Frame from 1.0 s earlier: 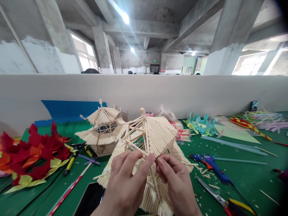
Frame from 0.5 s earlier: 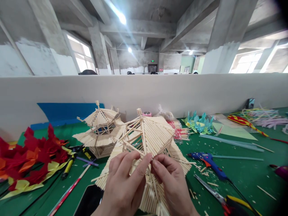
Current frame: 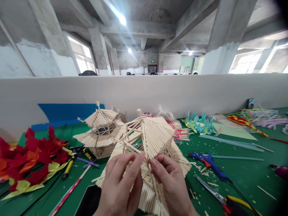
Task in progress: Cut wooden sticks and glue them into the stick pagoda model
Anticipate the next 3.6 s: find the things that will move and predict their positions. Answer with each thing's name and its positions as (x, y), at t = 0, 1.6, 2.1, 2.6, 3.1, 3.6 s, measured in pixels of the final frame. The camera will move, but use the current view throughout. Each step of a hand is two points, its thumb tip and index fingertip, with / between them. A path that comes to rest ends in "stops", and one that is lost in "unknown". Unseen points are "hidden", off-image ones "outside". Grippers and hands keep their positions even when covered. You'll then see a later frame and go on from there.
red and yellow handled scissors: (225, 202) (225, 202) (225, 202) (236, 207) outside outside
short wooden stick: (148, 161) hidden hidden hidden outside outside
right hand: (152, 161)/(151, 170) outside outside/(243, 210) outside/(243, 202) outside/(249, 215) outside

